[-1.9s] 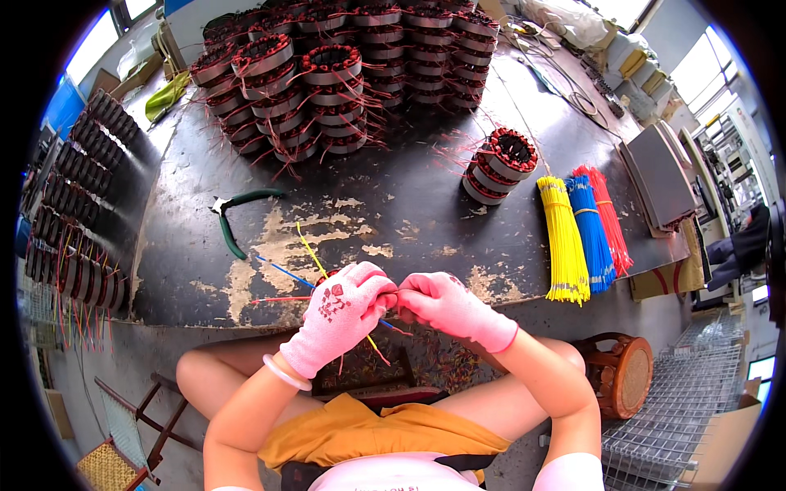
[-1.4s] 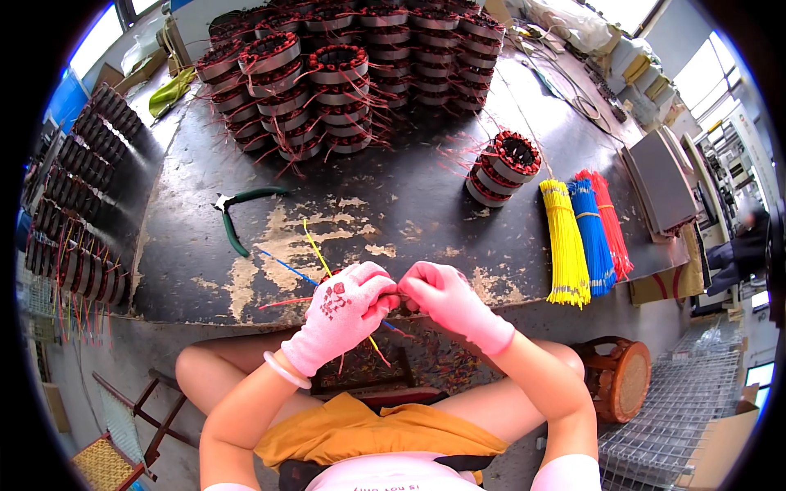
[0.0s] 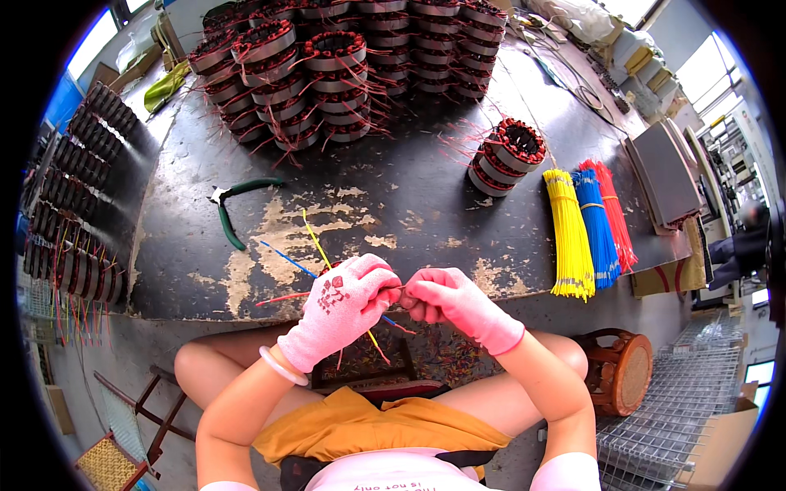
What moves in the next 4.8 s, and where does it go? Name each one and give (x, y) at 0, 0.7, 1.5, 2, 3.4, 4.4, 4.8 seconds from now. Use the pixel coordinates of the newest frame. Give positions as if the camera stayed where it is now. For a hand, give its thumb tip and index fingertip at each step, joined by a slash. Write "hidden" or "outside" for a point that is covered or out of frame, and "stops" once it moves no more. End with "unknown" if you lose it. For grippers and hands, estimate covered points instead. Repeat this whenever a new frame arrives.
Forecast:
motor stator with red windings: (346, 290) (345, 288) (343, 290) (342, 288) (333, 289) (300, 281) (305, 277)
green-handled wire cutters: (228, 203) (228, 203) (228, 203) (228, 203) (228, 203) (228, 203) (246, 193)
red lead wire: (293, 296) (292, 294) (289, 296) (287, 295) (364, 269) hidden hidden
left hand: (390, 294)/(392, 284) (387, 297)/(391, 289) (380, 297)/(387, 288) (380, 298)/(387, 290) (345, 327)/(349, 264) (323, 309)/(297, 253) (331, 306)/(304, 250)
right hand: (408, 290)/(400, 298) (444, 312)/(459, 315) (410, 311)/(407, 283) (401, 287)/(398, 298) (424, 178)/(428, 166) (237, 234)/(273, 178) (252, 214)/(281, 186)

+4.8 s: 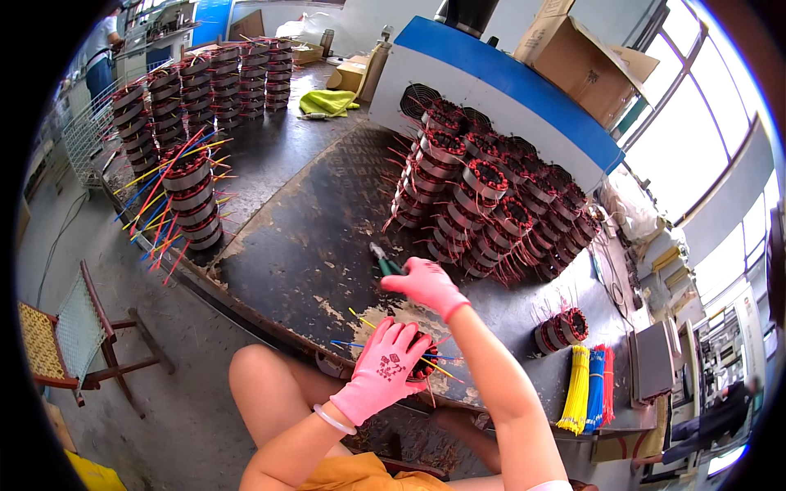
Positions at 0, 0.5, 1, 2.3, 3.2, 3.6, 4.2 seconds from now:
motor stator with red windings: (415, 355) (405, 344) (415, 339) stops
green-handled wire cutters: (387, 264) (489, 382) (477, 380) (481, 381) (478, 382) (478, 371) (480, 375)
red lead wire: hidden (429, 338) (436, 337) (419, 330) (408, 338) (409, 340) (405, 346)
left hand: (422, 384)/(428, 337) (397, 373)/(423, 329) (399, 367)/(437, 326) (405, 368)/(424, 318) (411, 367)/(413, 312) (412, 368)/(414, 314) (419, 362)/(402, 320)
right hand: (385, 284)/(407, 274) (487, 388)/(466, 385) (474, 386)/(457, 396) (478, 387)/(459, 396) (478, 384)/(454, 396) (474, 372)/(457, 384) (484, 374)/(454, 384)

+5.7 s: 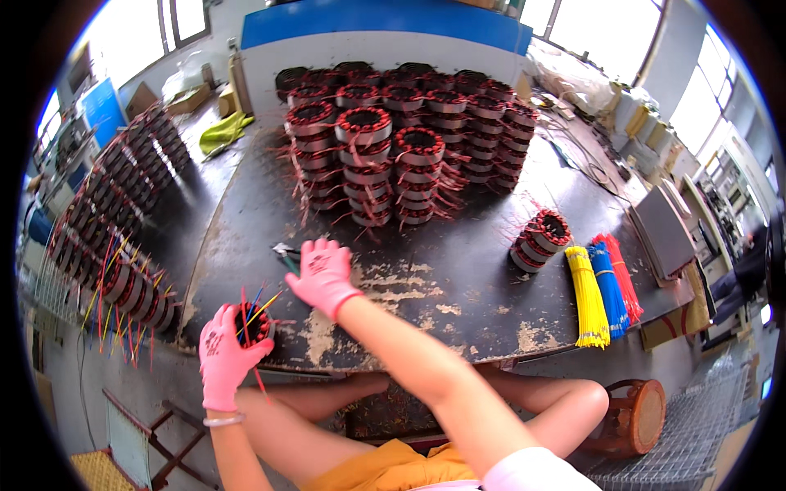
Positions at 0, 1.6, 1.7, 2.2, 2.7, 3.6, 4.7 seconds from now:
motor stator with red windings: (252, 327) (84, 275) (86, 277) (105, 273) (99, 276) (102, 287) (102, 287)
motor stator with red windings: (545, 228) (545, 228) (545, 228) (545, 228) (545, 228) (494, 267) (467, 318)
left hand: (265, 346)/(234, 308) (102, 281)/(78, 253) (102, 281)/(79, 254) (114, 274)/(97, 250) (100, 270)/(87, 252) (394, 330)/(394, 310) (464, 342)/(471, 316)
right hand: (290, 276)/(314, 250) (427, 322)/(422, 294) (427, 323)/(421, 295) (430, 322)/(424, 295) (424, 323)/(419, 297) (471, 295)/(486, 283) (587, 323)/(591, 323)

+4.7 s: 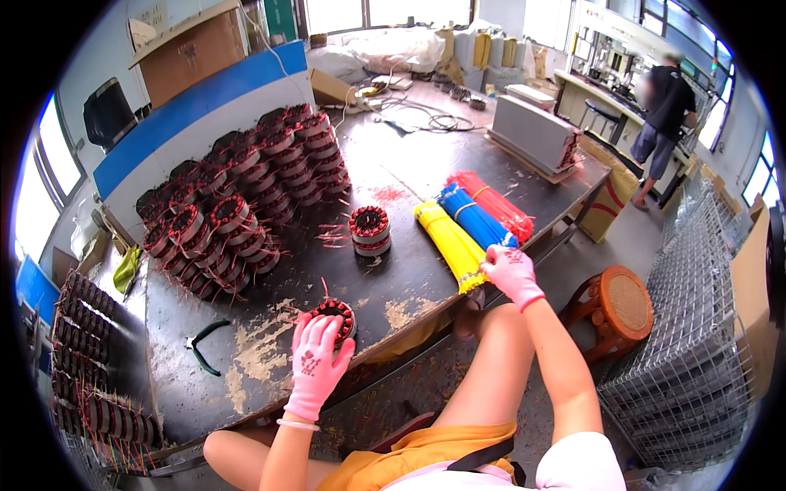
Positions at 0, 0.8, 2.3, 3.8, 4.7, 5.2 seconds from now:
motor stator with red windings: (332, 323) (326, 330) (324, 331) (307, 353) (304, 356) (290, 354)
yellow lead wire: hidden hidden hidden hidden (507, 249) (235, 387)
left hand: (349, 343)/(338, 319) (348, 351)/(334, 323) (344, 346)/(334, 320) (324, 379)/(319, 352) (321, 387)/(315, 359) (304, 376)/(300, 364)
right hand: (481, 263)/(489, 260) (485, 250)/(491, 251) (489, 221)/(491, 220) (401, 352)/(399, 346) (522, 266)/(525, 272) (353, 361)/(355, 349)

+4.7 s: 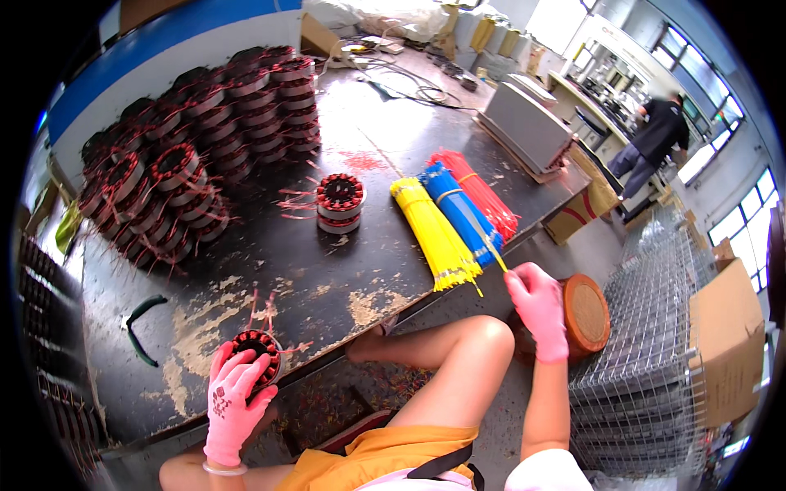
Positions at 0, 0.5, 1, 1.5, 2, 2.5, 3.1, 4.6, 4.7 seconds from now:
yellow lead wire: (494, 252) (176, 398) (210, 380) (218, 373) stops
left hand: (271, 390)/(266, 358) (254, 385)/(250, 373) (268, 355)/(266, 342) (267, 344)/(263, 327) (274, 356)/(270, 342) (285, 354)/(275, 343) stops
right hand: (507, 274)/(509, 280) (313, 370)/(316, 356) (314, 374)/(313, 366) (273, 336)/(271, 341) (298, 344)/(289, 337) (288, 335)/(286, 328) (302, 352)/(289, 325) (301, 354)/(293, 335) (298, 356)/(294, 339)

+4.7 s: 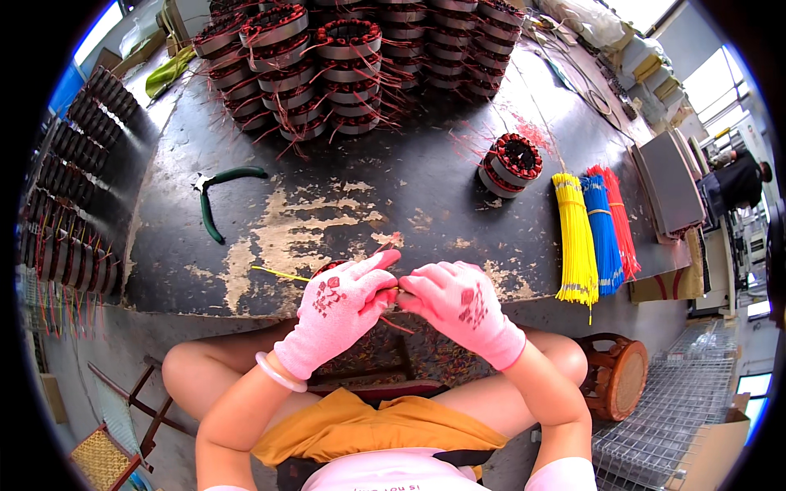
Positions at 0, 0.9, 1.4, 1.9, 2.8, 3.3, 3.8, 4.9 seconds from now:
motor stator with red windings: (343, 287) (343, 287) (343, 287) (342, 291) (341, 298) (343, 297) (344, 295) (352, 302)
yellow lead wire: (298, 279) (300, 278) (301, 277) (281, 284) (357, 280) (360, 280) (364, 279) (288, 298)
blue lead wire: hidden hidden hidden hidden hidden hidden (614, 272) (368, 253)
left hand: (383, 295)/(388, 282) (380, 295)/(386, 283) (380, 297)/(388, 287) (369, 293)/(376, 279) (354, 267)/(357, 247) (358, 268)/(357, 249) (360, 268)/(359, 248) (356, 271)/(367, 250)
right hand: (404, 300)/(410, 282) (413, 300)/(410, 280) (408, 298)/(413, 277) (391, 288)/(401, 297) (608, 284)/(609, 302) (614, 265)/(617, 270) (616, 270)/(617, 271) (380, 270)/(377, 266)

